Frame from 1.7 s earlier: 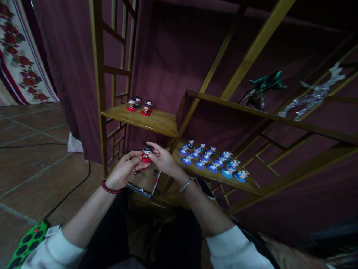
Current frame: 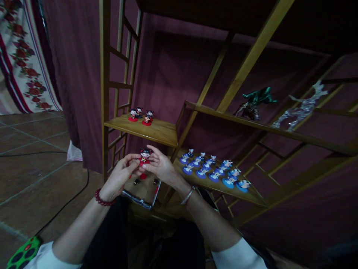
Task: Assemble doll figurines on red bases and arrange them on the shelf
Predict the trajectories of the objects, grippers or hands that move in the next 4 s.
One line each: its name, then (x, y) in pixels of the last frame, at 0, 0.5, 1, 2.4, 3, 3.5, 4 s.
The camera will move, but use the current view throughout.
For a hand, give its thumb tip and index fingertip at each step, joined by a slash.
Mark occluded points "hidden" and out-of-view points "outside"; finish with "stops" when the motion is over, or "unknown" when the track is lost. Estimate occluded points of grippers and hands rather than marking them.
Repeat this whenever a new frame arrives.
black-haired doll on red base: (145, 157) (144, 152) (148, 136) (157, 127) (158, 126) (160, 122) (161, 119)
left hand: (142, 160)/(142, 157) (141, 158)/(142, 153) (144, 144)/(143, 138) (151, 135)/(154, 134) (152, 133)/(156, 131) (154, 131)/(157, 131) (155, 132)/(158, 131)
right hand: (142, 167)/(146, 146) (141, 164)/(146, 142) (144, 147)/(150, 125) (153, 133)/(155, 123) (156, 131)/(160, 119) (158, 126)/(165, 116) (158, 122)/(169, 113)

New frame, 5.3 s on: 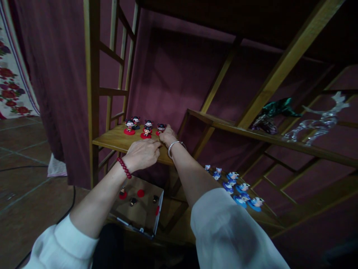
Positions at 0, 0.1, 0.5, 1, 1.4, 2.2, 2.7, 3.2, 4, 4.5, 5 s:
left hand: (159, 149)/(161, 148) (159, 149)/(161, 147) (159, 149)/(161, 147) (159, 149)/(161, 148) (158, 150)/(159, 149) (157, 148)/(155, 146) (159, 160)/(159, 155) (156, 179)/(159, 162) (142, 217)/(144, 212) unknown
right hand: (158, 134)/(165, 128) (157, 134)/(165, 129) (158, 134)/(165, 129) (158, 135)/(165, 129) (161, 138)/(167, 131) (158, 146)/(153, 148) (161, 159)/(155, 148) (156, 183)/(151, 163) (143, 214)/(139, 203) (145, 221)/(140, 217) (145, 220)/(142, 216)

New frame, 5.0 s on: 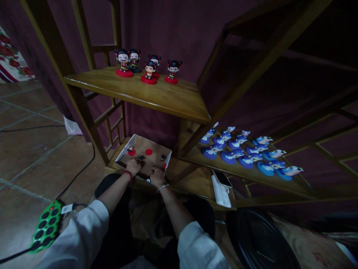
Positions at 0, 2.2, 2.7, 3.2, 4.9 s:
round red base: (164, 167) (164, 167) hidden hidden (152, 168)
right hand: (153, 174)/(151, 171) (149, 166)/(148, 159) (148, 160)/(147, 151) (146, 159)/(145, 154) (149, 171)/(149, 165)

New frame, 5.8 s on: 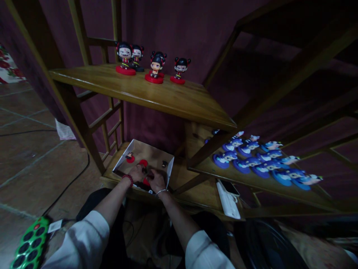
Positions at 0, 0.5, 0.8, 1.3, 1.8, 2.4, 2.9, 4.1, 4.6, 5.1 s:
small black-haired doll figurine: (146, 172) (148, 172) (148, 170) (149, 170) (149, 169) (150, 169) (151, 169) stops
round red base: (146, 182) (147, 181) (147, 180) (147, 181) (147, 181) (147, 181) (148, 180) (143, 170) stops
left hand: (144, 173)/(145, 173) (146, 173)/(148, 170) (146, 172)/(149, 170) (143, 172)/(147, 171) (144, 172)/(146, 173) (147, 171)/(147, 172) (147, 185)/(150, 178) (144, 171)/(147, 166) (145, 171)/(148, 168) (142, 176)/(144, 169)
right hand: (147, 178)/(148, 170) (147, 173)/(145, 168) (147, 170)/(148, 167) (148, 168)/(149, 164) (148, 169)/(150, 165) (149, 169)/(151, 165) (150, 168)/(153, 166) stops

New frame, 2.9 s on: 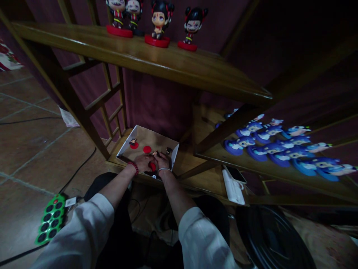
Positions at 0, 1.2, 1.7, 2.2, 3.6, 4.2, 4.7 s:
round red base: (153, 166) (147, 156) (147, 156) (147, 157) (147, 159) (147, 155) (148, 155)
left hand: (152, 170)/(154, 163) (148, 157)/(151, 152) (149, 156)/(152, 154) (146, 162)/(149, 155) (151, 157)/(151, 156) (148, 156)/(149, 152) (149, 157)/(151, 151)

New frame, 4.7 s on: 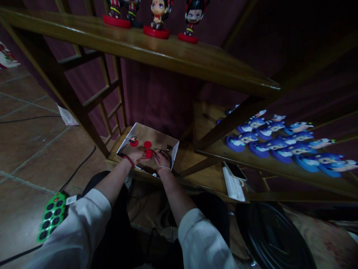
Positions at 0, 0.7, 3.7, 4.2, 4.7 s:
right hand: (157, 152)/(161, 151) (155, 152)/(159, 149) (151, 154)/(150, 150) stops

